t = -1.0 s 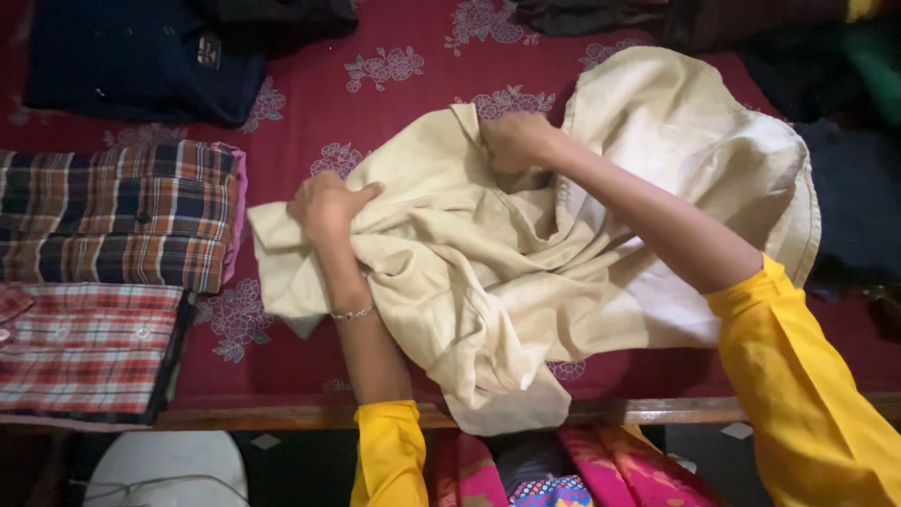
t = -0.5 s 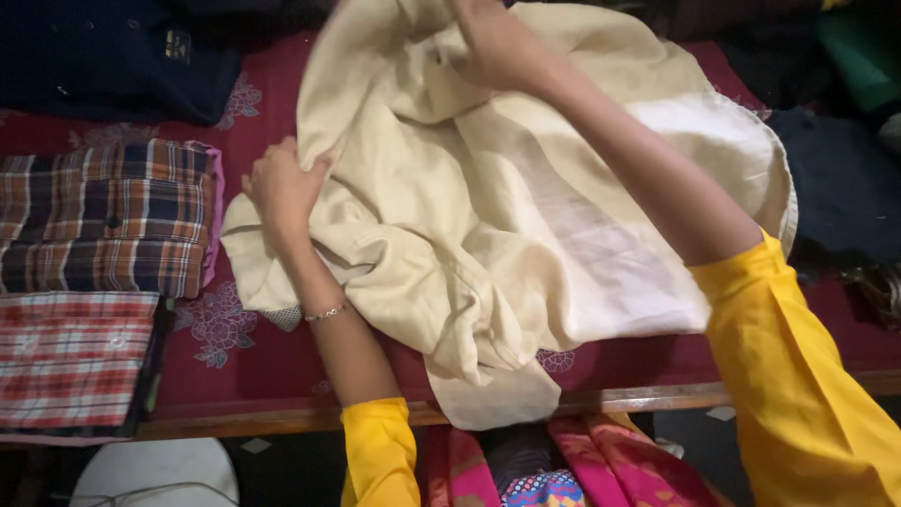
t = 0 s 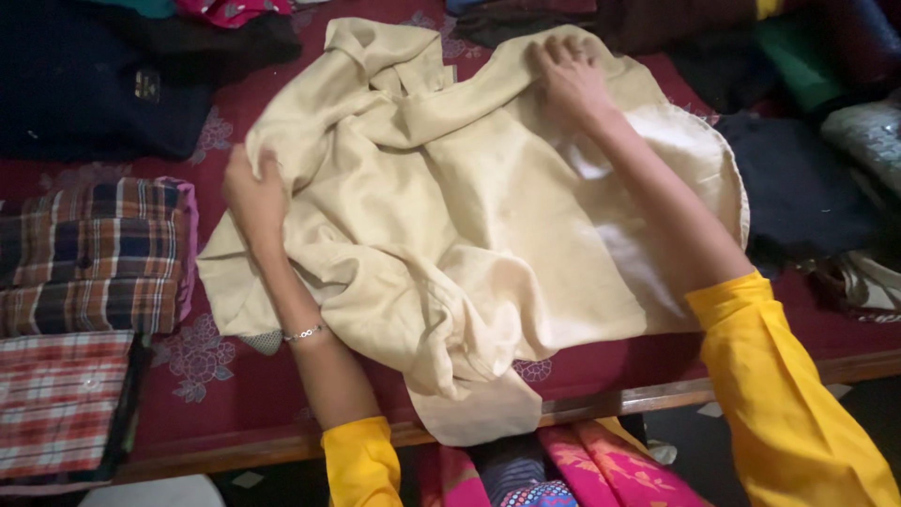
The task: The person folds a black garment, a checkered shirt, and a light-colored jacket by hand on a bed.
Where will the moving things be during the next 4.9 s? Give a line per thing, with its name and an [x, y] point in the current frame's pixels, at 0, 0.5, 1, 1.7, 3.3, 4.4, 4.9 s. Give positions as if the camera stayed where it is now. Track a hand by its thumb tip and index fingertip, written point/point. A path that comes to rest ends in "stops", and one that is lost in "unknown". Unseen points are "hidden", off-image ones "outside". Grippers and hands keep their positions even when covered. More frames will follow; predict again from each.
cream long-sleeved jacket: [472, 218] [472, 212] [457, 224] [448, 228] [456, 199] [456, 188] [453, 179]
left hand: [274, 149]/[258, 146] [344, 194]/[293, 155] [231, 201]/[184, 184] [427, 126]/[429, 125] [312, 164]/[338, 158] [342, 87]/[339, 74] [408, 281]/[425, 210]
right hand: [536, 91]/[536, 45] [572, 89]/[646, 48] [620, 142]/[638, 119] [519, 147]/[502, 102] [626, 150]/[630, 148] unknown

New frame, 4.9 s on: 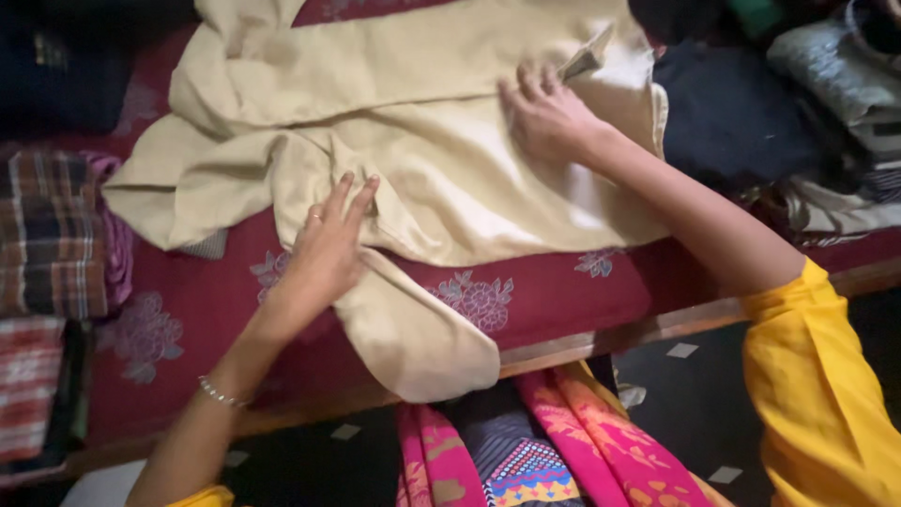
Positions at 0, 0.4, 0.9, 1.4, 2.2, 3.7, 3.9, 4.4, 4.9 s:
cream long-sleeved jacket: [394, 141] [373, 147] [373, 156] [378, 168] [356, 139] [339, 130] [351, 133] stops
folded black garment: [735, 120] [735, 120] [735, 120] [735, 120] [735, 120] hidden [721, 131] [791, 130] [831, 136]
left hand: [360, 257]/[369, 177] [239, 299]/[230, 258] [305, 269]/[313, 231] [266, 318]/[301, 280] [223, 102]/[222, 97] [398, 118]/[390, 88] [614, 195]/[586, 197] [665, 131]/[650, 147] [624, 148]/[627, 155]
right hand: [513, 119]/[503, 74] [516, 118]/[511, 67] [533, 223]/[504, 182] [642, 224]/[611, 219] [573, 79]/[583, 50] unknown

